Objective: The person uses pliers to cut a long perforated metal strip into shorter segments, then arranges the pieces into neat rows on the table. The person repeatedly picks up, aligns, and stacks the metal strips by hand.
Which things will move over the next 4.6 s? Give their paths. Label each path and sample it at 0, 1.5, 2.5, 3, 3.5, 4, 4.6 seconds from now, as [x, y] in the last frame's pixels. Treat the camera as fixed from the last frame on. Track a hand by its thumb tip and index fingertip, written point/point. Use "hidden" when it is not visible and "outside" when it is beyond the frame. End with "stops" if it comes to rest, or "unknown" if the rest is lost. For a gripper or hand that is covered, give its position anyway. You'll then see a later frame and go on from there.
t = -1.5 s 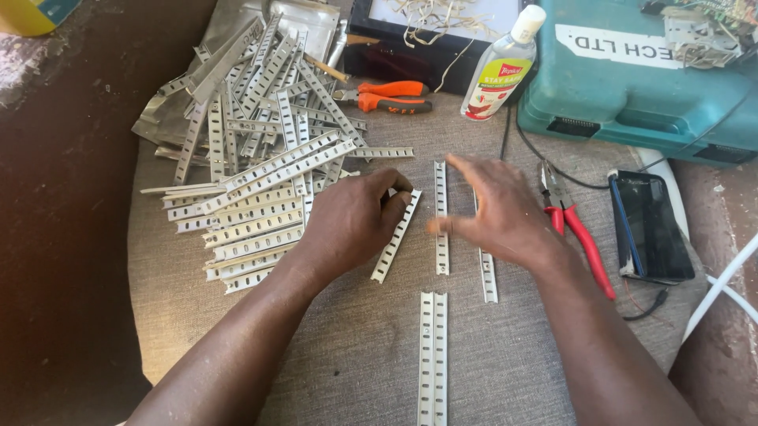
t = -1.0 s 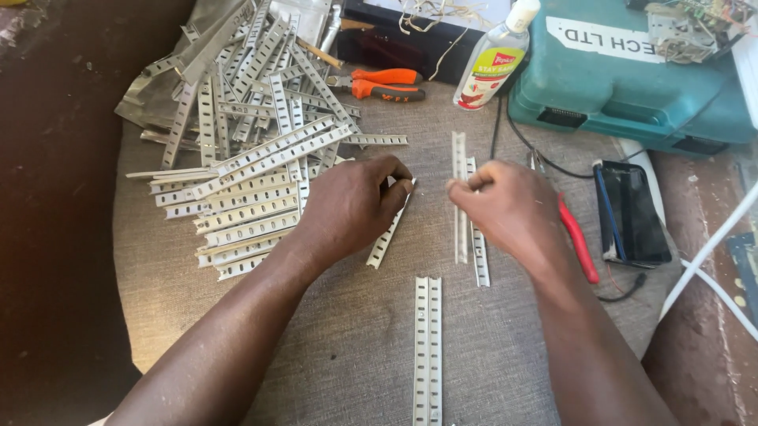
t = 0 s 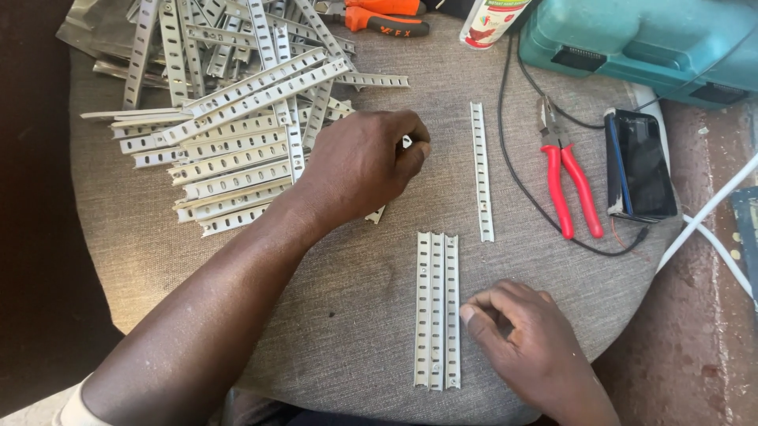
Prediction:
medium perforated metal strip: [451, 311] [469, 303] stops
short perforated metal strip: [381, 206] [420, 156] [513, 189] [513, 189] [513, 189] [513, 189] [456, 165]
long perforated metal strip: [482, 172] [552, 185] [612, 146] stops
short perforated metal strip: [256, 82] [256, 82] [291, 78] [296, 33] [429, 156] [412, 173] [399, 174]
left hand: [422, 143]/[421, 148] [399, 169]/[376, 155] [295, 97]/[279, 95] [310, 53]/[291, 46] [449, 148]/[427, 155] [377, 128]/[381, 121] [382, 193]/[385, 179]
right hand: [467, 313]/[470, 321] [502, 189]/[510, 186] [474, 172]/[479, 167] [475, 163]/[477, 155] [433, 177]/[437, 146] [431, 176]/[428, 154] [414, 199]/[400, 185]

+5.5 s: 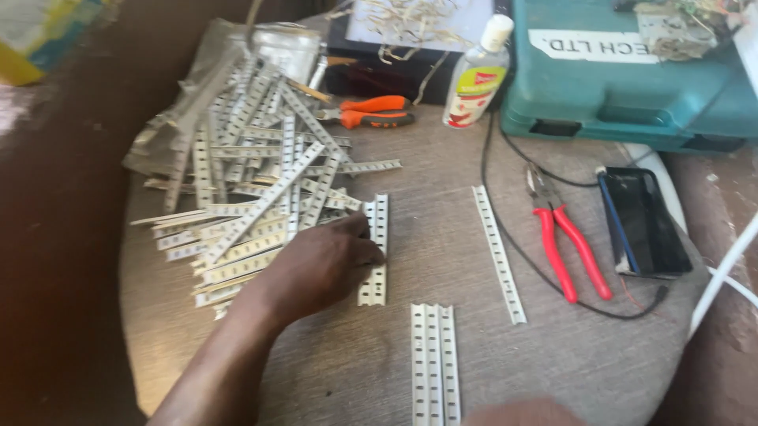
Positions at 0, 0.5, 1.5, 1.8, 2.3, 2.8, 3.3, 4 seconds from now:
short perforated metal strip: [368, 252] [374, 314] stops
long perforated metal strip: [265, 204] [265, 204] [333, 216] [394, 242] [483, 267] [491, 282] [503, 289] [491, 280]
short perforated metal strip: [321, 192] [321, 192] [321, 192] [321, 192] [321, 192] [321, 192] [321, 192] [340, 216]
left hand: [372, 260]/[381, 267] [366, 254]/[379, 243] [319, 187]/[331, 185] [385, 206]/[386, 200] [390, 217]/[398, 214] [480, 318]/[472, 297] [465, 275]/[483, 260] [341, 211]/[320, 203]
right hand: [463, 403]/[502, 424] [455, 369]/[502, 406] [421, 225]/[416, 232] [395, 242]/[399, 212] [482, 255]/[484, 229] [508, 260]/[506, 248] [510, 260]/[512, 256] [482, 239]/[488, 233]

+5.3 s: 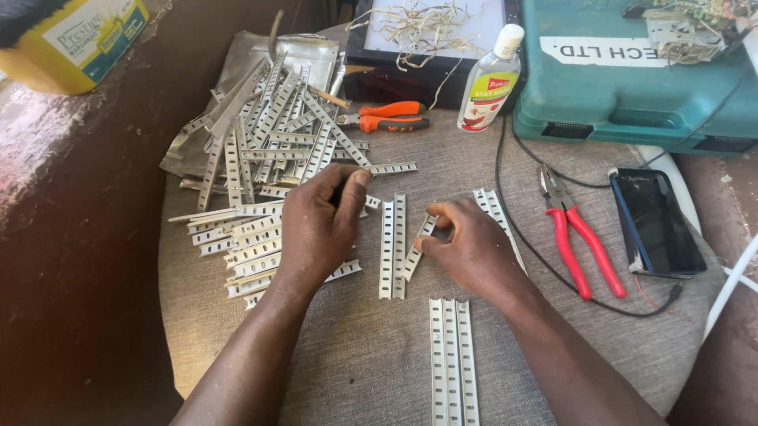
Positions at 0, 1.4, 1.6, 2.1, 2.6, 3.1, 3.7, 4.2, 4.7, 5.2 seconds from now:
medium perforated metal strip: [380, 169] [380, 169] [380, 169] [380, 169] [380, 169] [380, 169] [380, 169] [420, 158] [458, 214] [445, 219]
left hand: [361, 172]/[372, 179] [390, 269]/[391, 254] [388, 267]/[392, 252] [386, 268]/[389, 255] [386, 275]/[390, 254] [347, 203]/[348, 190] [346, 177]/[346, 162] [397, 167]/[402, 163] [418, 167]/[442, 149] [363, 118]/[381, 100]
right hand: [423, 238]/[434, 211] [417, 260]/[409, 239] [418, 265]/[408, 251] [417, 268]/[410, 268] [417, 263]/[419, 249] [440, 239]/[444, 234] [514, 179]/[517, 174] [533, 170]/[538, 162] [480, 232]/[477, 215] [451, 238]/[460, 219]

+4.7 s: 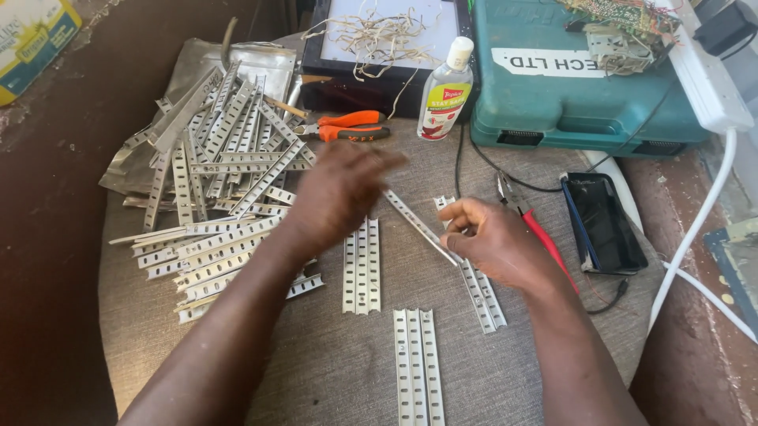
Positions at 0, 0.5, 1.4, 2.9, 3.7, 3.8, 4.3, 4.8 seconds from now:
medium perforated metal strip: [420, 226] [415, 231] [446, 354] [464, 364] [454, 378] stops
long perforated metal strip: [273, 215] [273, 215] [273, 215] [273, 215] [344, 206] [394, 220] [452, 273] [445, 276]
left hand: [381, 178]/[404, 161] [324, 131]/[340, 113] [332, 136]/[347, 120] [313, 151]/[314, 150] [355, 177]/[351, 180] [393, 195]/[390, 199] [402, 204]/[396, 195] [399, 204]/[398, 201]
right hand: [445, 240]/[442, 223] [417, 247]/[426, 227] [451, 373]/[454, 355] [472, 358]/[472, 352] [440, 225]/[445, 213] [420, 234]/[429, 218] [455, 263]/[457, 253] [447, 268]/[456, 258]

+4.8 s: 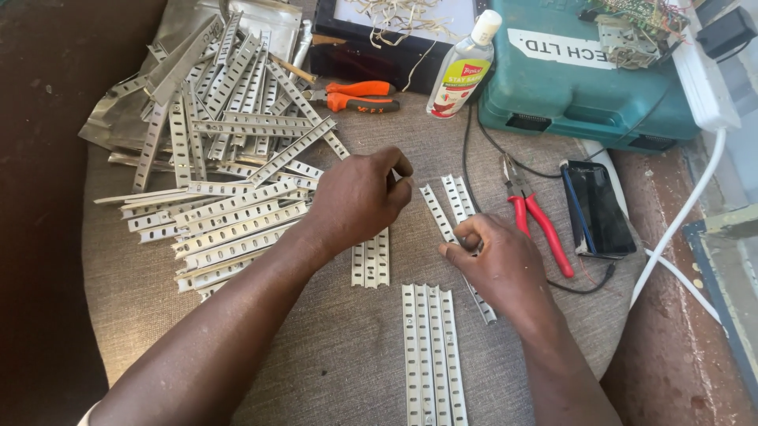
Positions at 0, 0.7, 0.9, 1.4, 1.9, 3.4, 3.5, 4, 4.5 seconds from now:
short perforated metal strip: [358, 258] [358, 258] [358, 258] [358, 258] [358, 258] [358, 258] [358, 258] [358, 258] [377, 231]
short perforated metal strip: [371, 254] [371, 254] [371, 254] [371, 254] [371, 254] [371, 254] [371, 254] [371, 254] [387, 229]
short perforated metal strip: [384, 252] [384, 252] [384, 252] [384, 252] [384, 252] [384, 252] [384, 252] [384, 252] [394, 235]
long perforated metal strip: [457, 253] [472, 248] [483, 250] stops
short perforated metal strip: [303, 170] [303, 170] [303, 170] [353, 187] [348, 186] [410, 233] [408, 232] [404, 237] [401, 236]
left hand: [408, 179]/[406, 176] [389, 162]/[388, 157] [318, 118]/[319, 112] [356, 199]/[362, 186] [343, 186]/[351, 180] [386, 154]/[383, 161] [387, 161]/[385, 165] [380, 205]/[382, 201] [377, 251]/[378, 243]
right hand: [450, 247]/[458, 237] [454, 232]/[469, 234] [463, 222]/[479, 228] [462, 181]/[476, 185] [456, 180]/[459, 182] [414, 238]/[417, 229] [413, 237]/[415, 230] [410, 236]/[410, 226] [402, 229]/[406, 224]

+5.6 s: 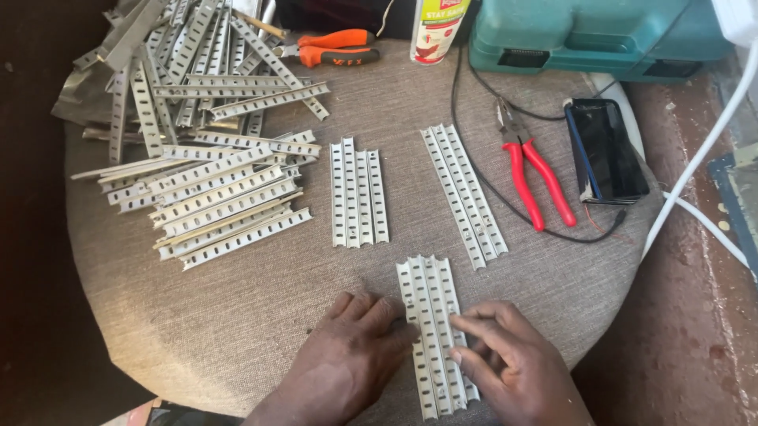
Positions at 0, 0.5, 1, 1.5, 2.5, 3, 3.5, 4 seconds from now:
medium perforated metal strip: [442, 334] [447, 350] [447, 350] [447, 350] [447, 350] [447, 350] [464, 336] [468, 334]
long perforated metal strip: [478, 188] [478, 188] [478, 188] [475, 178] [491, 150] [496, 166] stops
long perforated metal strip: [467, 192] [467, 192] [467, 192] [465, 180] [479, 152] [484, 168] stops
medium perforated metal strip: [457, 329] [463, 349] [463, 349] [463, 349] [463, 349] [463, 349] [482, 329] [484, 328]
long perforated metal strip: [454, 199] [454, 199] [454, 199] [450, 198] [467, 157] [470, 168] stops
medium perforated metal strip: [417, 341] [418, 353] [415, 347] [418, 345] [415, 354] [420, 356] [435, 343] [442, 338]
medium perforated metal strip: [430, 336] [432, 349] [432, 349] [432, 349] [432, 349] [432, 349] [451, 339] [455, 335]
red-handled pliers: [527, 161] [527, 161] [528, 149] stops
left hand: [413, 346]/[414, 335] [414, 351]/[418, 338] [412, 349]/[416, 338] [416, 349]/[420, 338] [419, 352]/[420, 337] [424, 375]/[423, 354] [447, 374]/[449, 344] [449, 364]/[436, 345]
right hand: [452, 357]/[448, 319] [482, 237]/[489, 215] [512, 185]/[514, 160] [445, 208]/[459, 178] [465, 180]/[480, 164] [492, 265]/[490, 251] [468, 321]/[468, 289] [477, 317]/[481, 297]

